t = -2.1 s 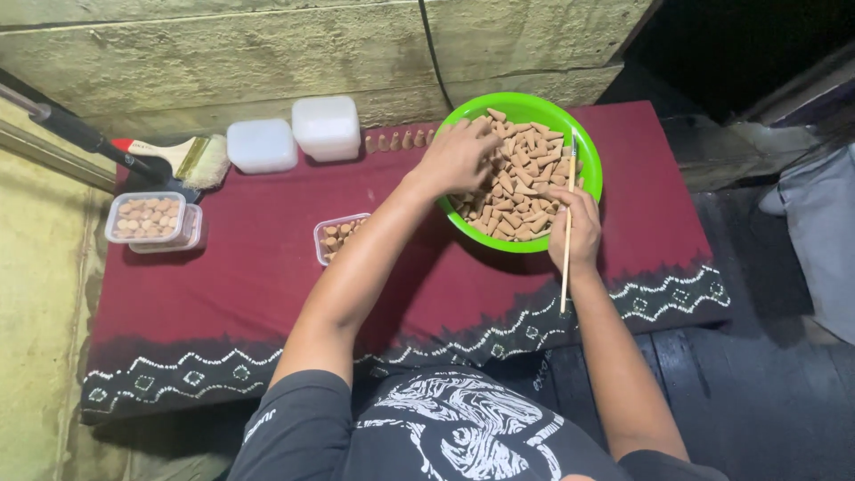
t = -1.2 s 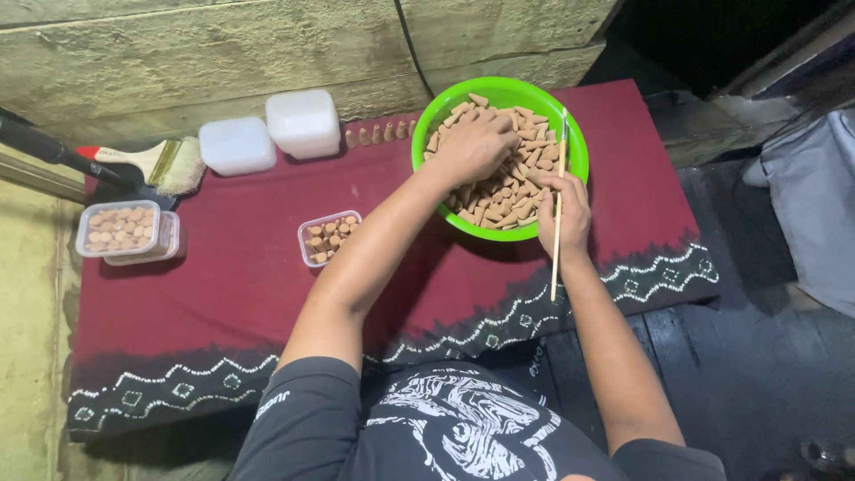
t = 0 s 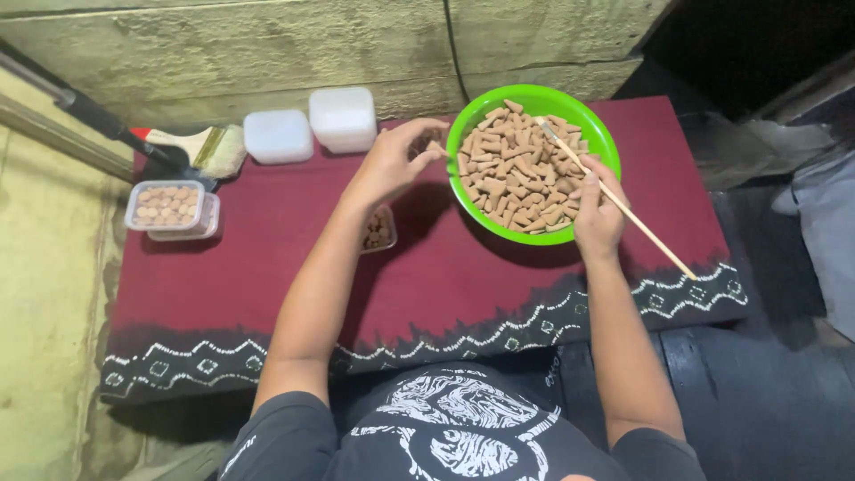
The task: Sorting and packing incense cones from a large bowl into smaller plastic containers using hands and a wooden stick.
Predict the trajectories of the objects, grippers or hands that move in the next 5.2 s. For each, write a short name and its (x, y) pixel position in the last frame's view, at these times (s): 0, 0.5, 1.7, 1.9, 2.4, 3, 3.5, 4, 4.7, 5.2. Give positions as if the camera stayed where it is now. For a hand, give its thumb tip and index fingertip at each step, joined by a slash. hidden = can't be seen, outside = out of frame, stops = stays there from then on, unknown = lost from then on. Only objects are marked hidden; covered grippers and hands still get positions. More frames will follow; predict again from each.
long thin wooden paintbrush: (616, 199) (443, 217) (414, 237) (412, 237) (412, 235) (411, 240) (412, 240) (429, 214) (431, 218) (538, 235)
small tan incense cone: (437, 148) (337, 170) (331, 177) (328, 176) (326, 177) (334, 180) (327, 177) (330, 203) (334, 239) hidden
left hand: (439, 157)/(448, 127) (331, 171)/(335, 157) (334, 177)/(338, 160) (329, 175)/(333, 156) (334, 180)/(331, 162) (336, 183)/(340, 165) (329, 181)/(330, 160) (326, 211)/(327, 199) (326, 250)/(330, 243) (379, 213)/(383, 206)
right hand: (594, 176)/(584, 159) (408, 204)/(399, 198) (383, 217)/(376, 213) (381, 220)/(373, 214) (387, 219)/(379, 212) (381, 221)/(374, 217) (383, 222)/(377, 216) (403, 198)/(394, 197) (402, 200)/(393, 198) (527, 214)/(516, 204)

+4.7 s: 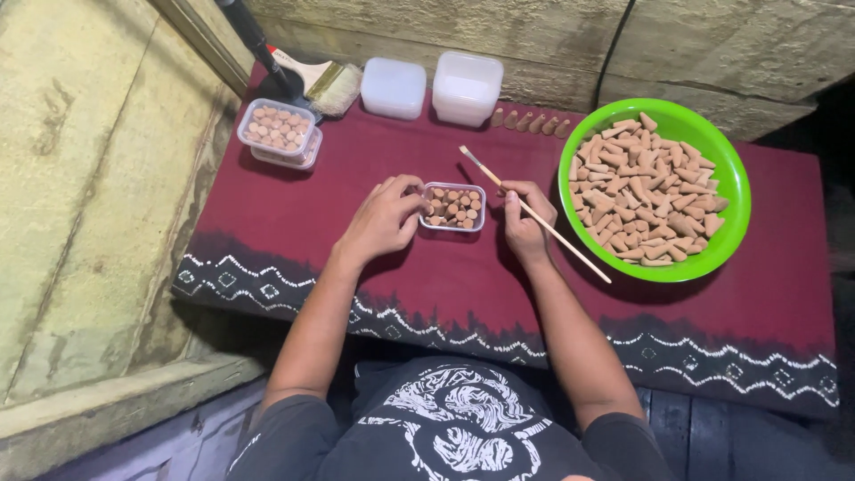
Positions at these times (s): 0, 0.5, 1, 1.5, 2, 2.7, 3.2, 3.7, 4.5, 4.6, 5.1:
long thin wooden paintbrush: (536, 215) (645, 266) (686, 264) (717, 279) (582, 239) (530, 234) (532, 242) (528, 246) (530, 245) stops
small tan incense cone: hidden hidden hidden (602, 159) (480, 153) (457, 148) (452, 146) (453, 145) (452, 149) stops
left hand: (416, 216)/(423, 211) (482, 195)/(488, 189) (602, 149)/(603, 145) (596, 157)/(618, 150) (472, 155)/(495, 136) (451, 154)/(467, 133) stops
right hand: (512, 188)/(502, 184) (640, 241)/(630, 226) (670, 245)/(670, 226) (694, 240)/(689, 230) (550, 208)/(544, 193) (506, 206)/(497, 193) (503, 212)/(495, 202) (496, 217)/(489, 207) (499, 215)/(494, 206) (505, 217)/(497, 204) (508, 215)/(500, 205)

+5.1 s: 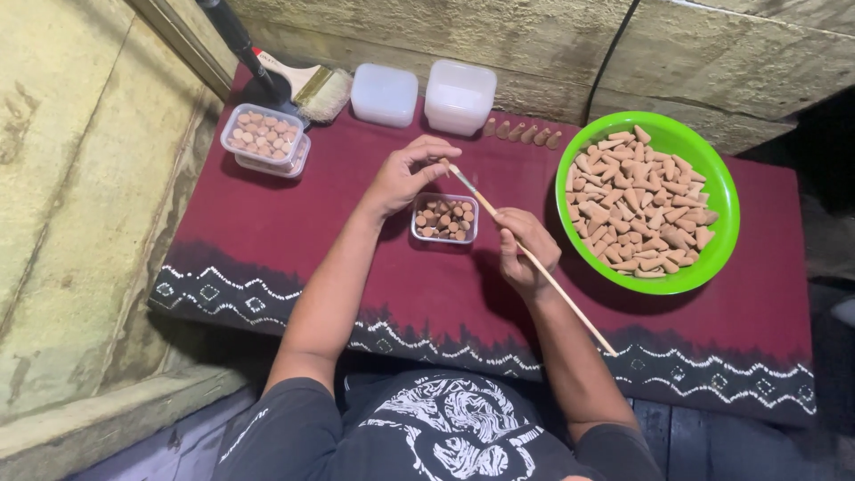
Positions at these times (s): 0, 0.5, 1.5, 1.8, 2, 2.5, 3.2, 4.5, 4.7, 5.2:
long thin wooden paintbrush: (530, 258) (542, 232) (568, 244) (647, 272) (705, 265) stops
small tan incense cone: (444, 163) (443, 181) hidden hidden hidden hidden hidden hidden hidden hidden
left hand: (447, 166)/(458, 149) (443, 188)/(454, 169) (427, 209)/(432, 203) (476, 193)/(478, 189) (549, 186)/(549, 182) (642, 223)/(671, 191) (661, 210)/(668, 202) (648, 198)/(648, 189) (630, 184)/(640, 176) (628, 215)/(639, 214)
right hand: (504, 229)/(495, 218) (515, 205)/(505, 200) (537, 212)/(525, 207) (633, 241)/(623, 228) (696, 240)/(694, 226) stops

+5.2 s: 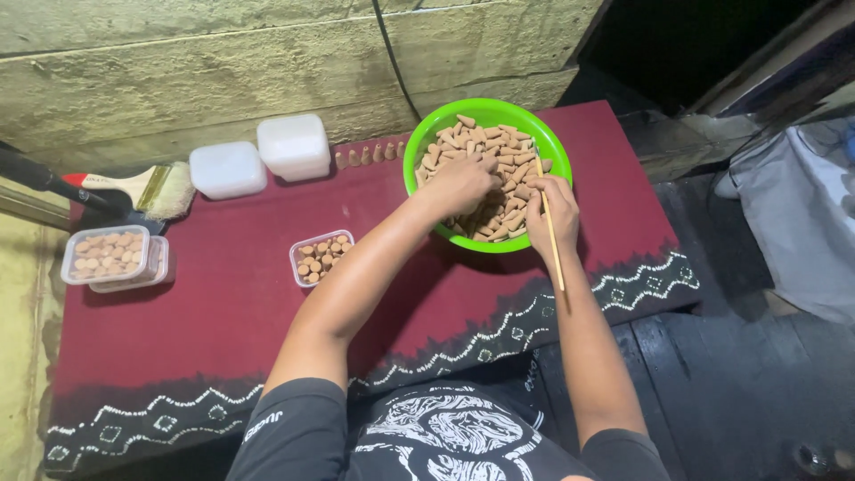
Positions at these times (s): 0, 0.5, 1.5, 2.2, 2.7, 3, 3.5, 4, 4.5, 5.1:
long thin wooden paintbrush: (548, 214) (548, 216) (395, 253) (390, 271) (392, 277) stops
left hand: (481, 194)/(490, 190) (476, 177)/(489, 164) (297, 208)/(301, 192) (296, 204)/(299, 190) (306, 210)/(302, 196) (310, 213)/(305, 198) (309, 217)/(307, 202) (300, 218)/(304, 199) (302, 221)/(301, 204) (309, 227)/(301, 209)
right hand: (537, 194)/(529, 186) (537, 193)/(528, 186) (370, 240)/(355, 229) (362, 257)/(351, 247) (359, 262)/(348, 253) (363, 264)/(350, 256) stops

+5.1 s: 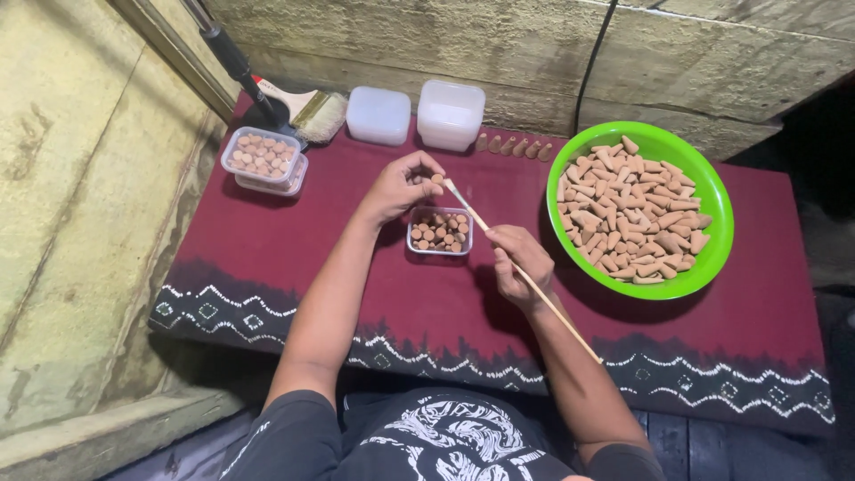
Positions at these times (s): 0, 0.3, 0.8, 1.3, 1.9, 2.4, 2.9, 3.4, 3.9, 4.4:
long thin wooden paintbrush: (521, 270) (519, 271) (531, 269) (526, 259) (531, 260) (536, 256) (659, 249) (675, 247) (680, 248) (713, 255)
small tan incense cone: (438, 179) (438, 182) (437, 177) (436, 232) hidden hidden hidden hidden hidden hidden
left hand: (445, 189)/(442, 169) (447, 187)/(448, 173) (439, 182)/(445, 163) (435, 244)/(441, 227) (436, 252)/(433, 241) (426, 221)/(411, 234) (430, 219)/(439, 222) (599, 195)/(612, 176) (571, 205)/(607, 191) (573, 156)/(596, 136)
right hand: (498, 249)/(486, 236) (495, 249)/(482, 238) (505, 242)/(492, 234) (501, 233)/(488, 227) (505, 233)/(492, 226) (515, 229)/(505, 220) (658, 227)/(642, 215) (666, 233)/(663, 216) (671, 231)/(665, 218) (702, 226)/(688, 209)

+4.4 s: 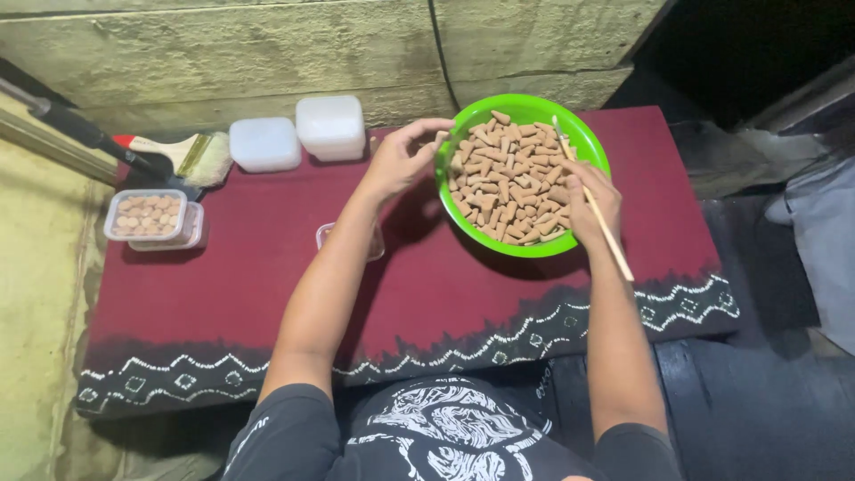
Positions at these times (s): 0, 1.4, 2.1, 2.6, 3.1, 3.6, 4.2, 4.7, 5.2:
long thin wooden paintbrush: (592, 202) (403, 254) (408, 262) (408, 262) (406, 251) (409, 239) (405, 242) stops
small tan incense cone: (441, 138) (328, 187) (324, 188) (326, 191) (321, 190) stops
left hand: (441, 145)/(454, 122) (330, 197)/(329, 173) (323, 196)/(324, 169) (332, 200)/(331, 176) (323, 198)/(327, 177) stops
right hand: (577, 178)/(561, 165) (380, 240)/(374, 231) (380, 244)/(372, 239) (380, 246)/(374, 241) (381, 237)/(372, 230) (384, 224)/(371, 217) stops

